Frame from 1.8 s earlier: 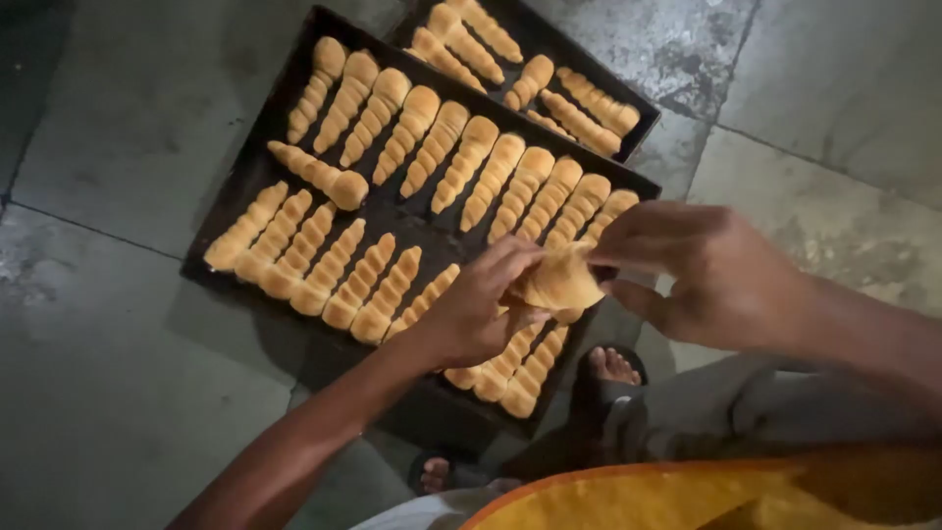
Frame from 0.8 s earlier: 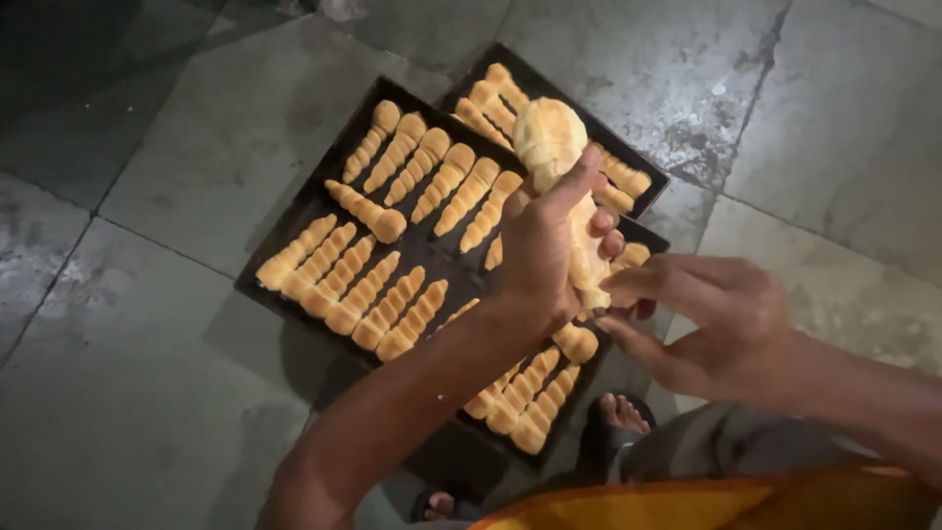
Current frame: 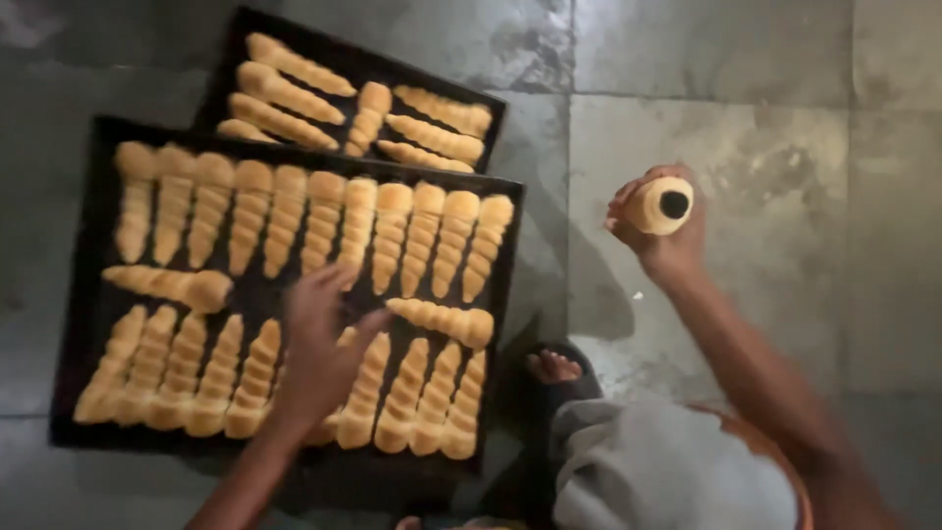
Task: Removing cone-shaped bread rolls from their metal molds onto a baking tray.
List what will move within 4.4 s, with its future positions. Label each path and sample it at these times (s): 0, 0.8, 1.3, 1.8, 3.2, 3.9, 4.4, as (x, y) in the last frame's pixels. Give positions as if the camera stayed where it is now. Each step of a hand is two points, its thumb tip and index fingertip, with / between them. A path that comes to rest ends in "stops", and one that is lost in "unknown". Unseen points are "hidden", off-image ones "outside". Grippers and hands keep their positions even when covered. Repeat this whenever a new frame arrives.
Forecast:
cone-shaped bread roll: (656, 206) (678, 204) (648, 237) (624, 255) (397, 434) (388, 466) outside
metal cone mold: (673, 205) (710, 217) (671, 243) (660, 231) (417, 391) (424, 453) (428, 498)
left hand: (385, 318)/(354, 270) (233, 300)/(216, 294) (239, 305)/(221, 293) (453, 327)/(425, 269) (461, 441)/(429, 369) (460, 482)/(427, 400) outside/(451, 478)
right hand: (600, 224)/(629, 192) (629, 195)/(662, 183) (634, 216)/(637, 209) (585, 278)/(603, 238) (427, 442)/(431, 403) (409, 438)/(431, 414) outside

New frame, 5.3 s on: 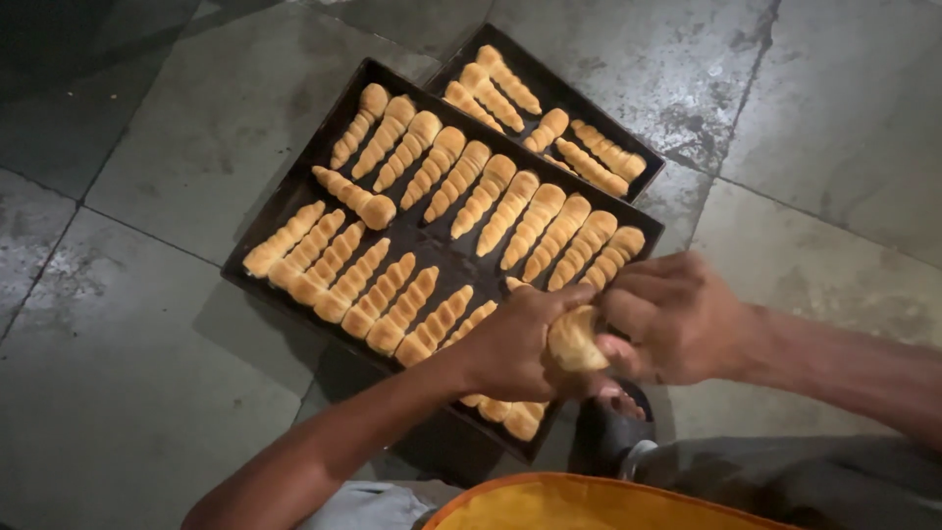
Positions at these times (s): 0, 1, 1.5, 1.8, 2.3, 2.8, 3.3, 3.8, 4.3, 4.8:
cone-shaped bread roll: (575, 342) (486, 234) (475, 255) (486, 263) stops
cone-shaped bread roll: (557, 300) (557, 300) (557, 300) (581, 324) (688, 273) (724, 279) (729, 289) (660, 361) (660, 303) (585, 255)
metal cone mold: hidden (732, 313) (717, 359) (713, 337) hidden hidden hidden hidden hidden (723, 354)
metal cone mold: hidden hidden hidden hidden (759, 207) (780, 236) (816, 229) (707, 330) (721, 275) (731, 235)
left hand: (612, 402)/(610, 329) (486, 255)/(481, 219) (530, 276)/(547, 260) (569, 313)/(581, 303) (693, 302)/(675, 253) (594, 245)/(583, 226) (645, 284)/(633, 240) (681, 412)/(683, 370) (674, 338)/(676, 282) (620, 245)/(639, 212)
right hand: (595, 333)/(603, 320) (787, 327)/(778, 348) (756, 385)/(747, 414) (731, 335)/(737, 347) (688, 305)/(721, 239) (725, 290)/(759, 265) (719, 296)/(769, 268) (693, 369)/(711, 333) (690, 293)/(703, 306) (785, 242)/(768, 263)

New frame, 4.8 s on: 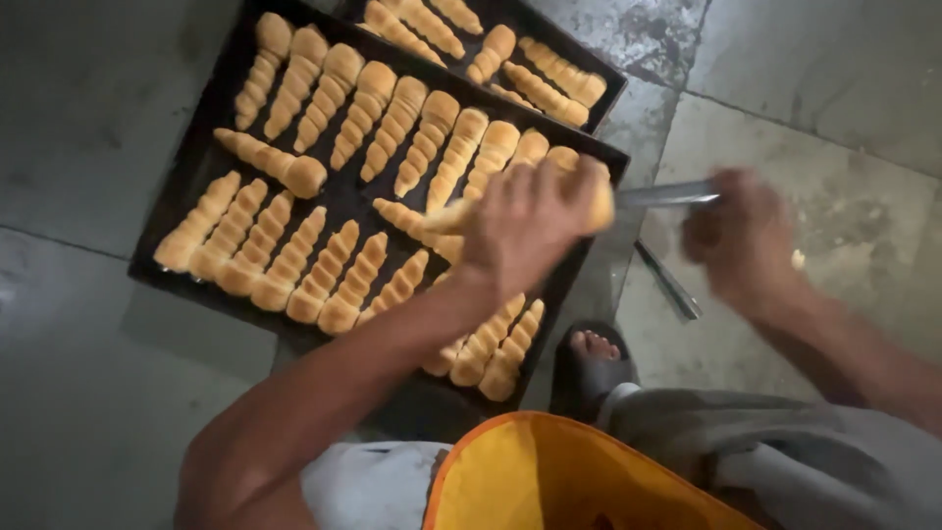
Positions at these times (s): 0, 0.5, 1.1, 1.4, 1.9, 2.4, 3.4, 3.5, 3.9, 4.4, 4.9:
cone-shaped bread roll: (523, 211) (529, 279) (539, 299) (552, 296) (562, 228) (550, 226) (549, 246) stops
cone-shaped bread roll: (578, 191) (578, 191) (565, 218) (612, 226) (746, 191) (696, 204) (642, 342) (642, 345) (629, 395) (629, 439) (567, 349)
metal cone mold: (665, 194) (652, 303) (623, 298) stops
metal cone mold: hidden hidden hidden hidden hidden (748, 189) (736, 432) (741, 448) outside outside (740, 385)
left hand: (557, 198)/(574, 161) (568, 308)/(571, 271) (510, 307)/(523, 278) (524, 289)/(541, 274) (552, 248)/(551, 215) (548, 253)/(541, 215) (663, 359)/(647, 310) (661, 360)/(642, 315) (650, 420)/(643, 375) (605, 466)/(632, 423) (560, 337)/(570, 306)
right hand: (729, 175)/(712, 199) (699, 285)/(726, 309) (591, 192)/(586, 161) (626, 237)/(624, 187) (740, 184)/(795, 161) (684, 202)/(735, 176) (685, 333)/(714, 314) (684, 342)/(715, 323) (670, 399)/(702, 393) (676, 473)/(721, 450) (792, 326)/(808, 267)

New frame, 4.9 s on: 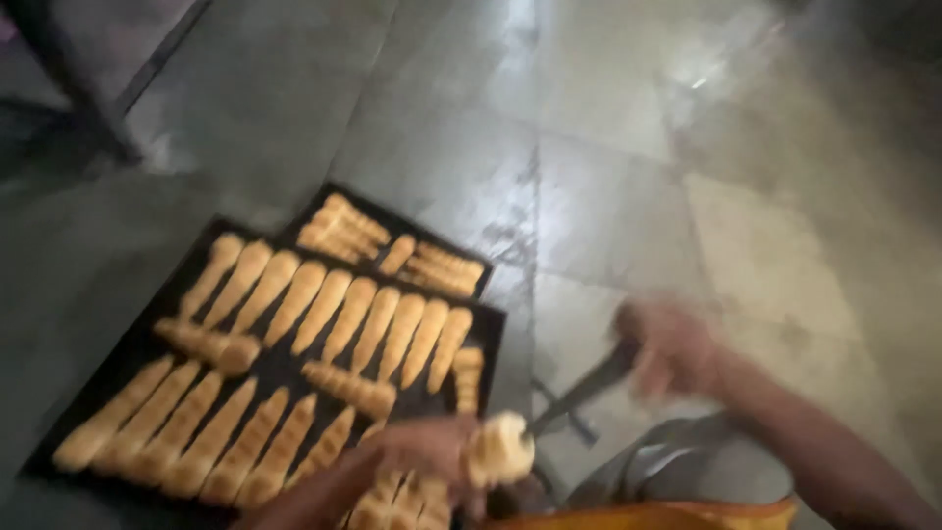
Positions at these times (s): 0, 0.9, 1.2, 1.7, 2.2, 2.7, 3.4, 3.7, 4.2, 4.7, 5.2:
cone-shaped bread roll: (497, 452) (451, 422) (452, 414) (412, 386) stops
cone-shaped bread roll: (449, 347) (449, 347) (453, 352) (469, 324) (536, 341) (535, 361) (479, 389) (472, 398) (463, 381) (444, 345) (444, 361)
metal cone mold: (583, 389) (489, 289) stops
metal cone mold: hidden hidden hidden hidden (527, 324) (534, 348) (504, 347) (484, 346) (433, 344) (464, 328) (561, 363)
left hand: (490, 443)/(495, 418) (419, 435)/(438, 406) (417, 428)/(441, 401) (477, 370)/(451, 320) (495, 394)/(478, 346) (481, 394)/(468, 360) (515, 417)/(499, 382) (506, 445)/(505, 409) (533, 477)/(544, 417) (518, 423)/(504, 389) (498, 409)/(466, 387)
right hand: (634, 379)/(624, 336) (487, 347)/(490, 336) (469, 333)/(463, 307) (494, 340)/(474, 309) (534, 363)/(554, 323) (532, 370)/(548, 346) (527, 365)/(541, 359) (538, 375)/(547, 378) (538, 394)/(545, 388) (602, 405)/(626, 399) (614, 413)/(621, 393)

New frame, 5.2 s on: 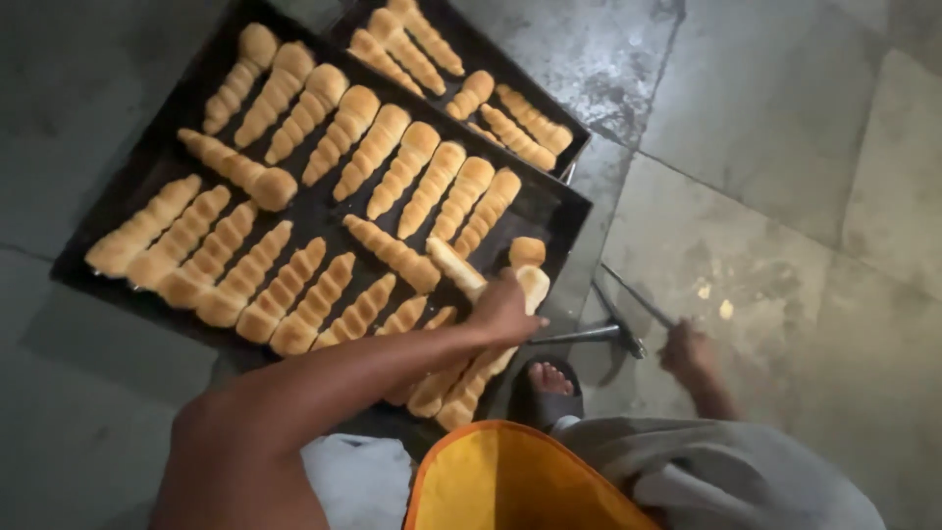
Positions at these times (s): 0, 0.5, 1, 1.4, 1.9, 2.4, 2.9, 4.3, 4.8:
cone-shaped bread roll: (458, 269) (458, 269) (458, 269) (458, 269) (492, 229) (513, 226) stops
cone-shaped bread roll: (487, 212) (492, 188) (539, 202) (678, 244) (670, 272) (666, 272) (625, 236) (648, 200) (563, 249)
metal cone mold: (639, 299) (585, 280) stops
metal cone mold: hidden hidden hidden hidden hidden (728, 256) (659, 222) (736, 237) (664, 295)
left hand: (544, 320)/(513, 285) (488, 210)/(483, 194) (516, 232)/(507, 217) (537, 258)/(554, 232) (471, 261)/(465, 229) (588, 318)/(597, 236) (595, 280)/(585, 241) (563, 189)/(567, 176) (527, 288)/(505, 261)
right hand: (659, 345)/(671, 324) (611, 296)/(616, 304) (571, 207)/(586, 189) (690, 227)/(712, 207) (660, 272)/(692, 253) (612, 314)/(696, 259) (632, 261)/(654, 245) (849, 239)/(802, 260) (696, 329)/(687, 340)

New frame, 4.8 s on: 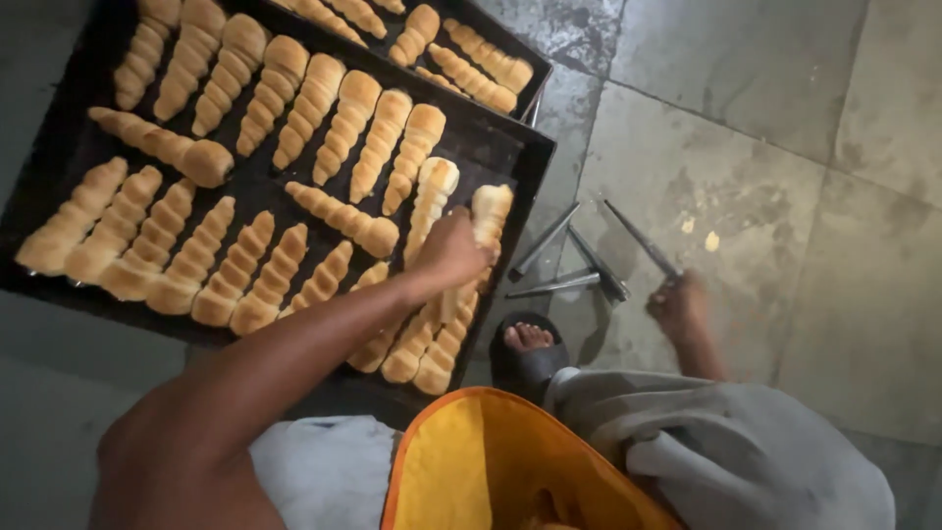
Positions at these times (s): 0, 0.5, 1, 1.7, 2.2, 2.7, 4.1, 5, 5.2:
cone-shaped bread roll: (428, 203) (425, 210) (547, 256) (648, 257) (580, 250) (459, 178) (291, 236) (291, 236) hidden
cone-shaped bread roll: (487, 221) (469, 233) stops
cone-shaped bread roll: (412, 156) (412, 156) (412, 156) (412, 156) (412, 156) (413, 145) (576, 115) (441, 185) (126, 361)
metal cone mold: (642, 241) (545, 242) stops
left hand: (495, 249)/(471, 222) (446, 224)/(418, 213) (551, 239)/(538, 220) (555, 271)/(556, 237) (418, 164)/(409, 155) (407, 179)/(403, 169) (214, 265)/(170, 272) (436, 242)/(320, 192) (374, 209)/(303, 180)
right hand: (684, 269)/(675, 281) (590, 303)/(580, 319) (551, 199)/(570, 134) (575, 271)/(656, 231) (576, 216)/(605, 180) (457, 149)/(493, 121) (593, 131)/(595, 105) (515, 154)/(546, 88) (305, 234)/(281, 166)

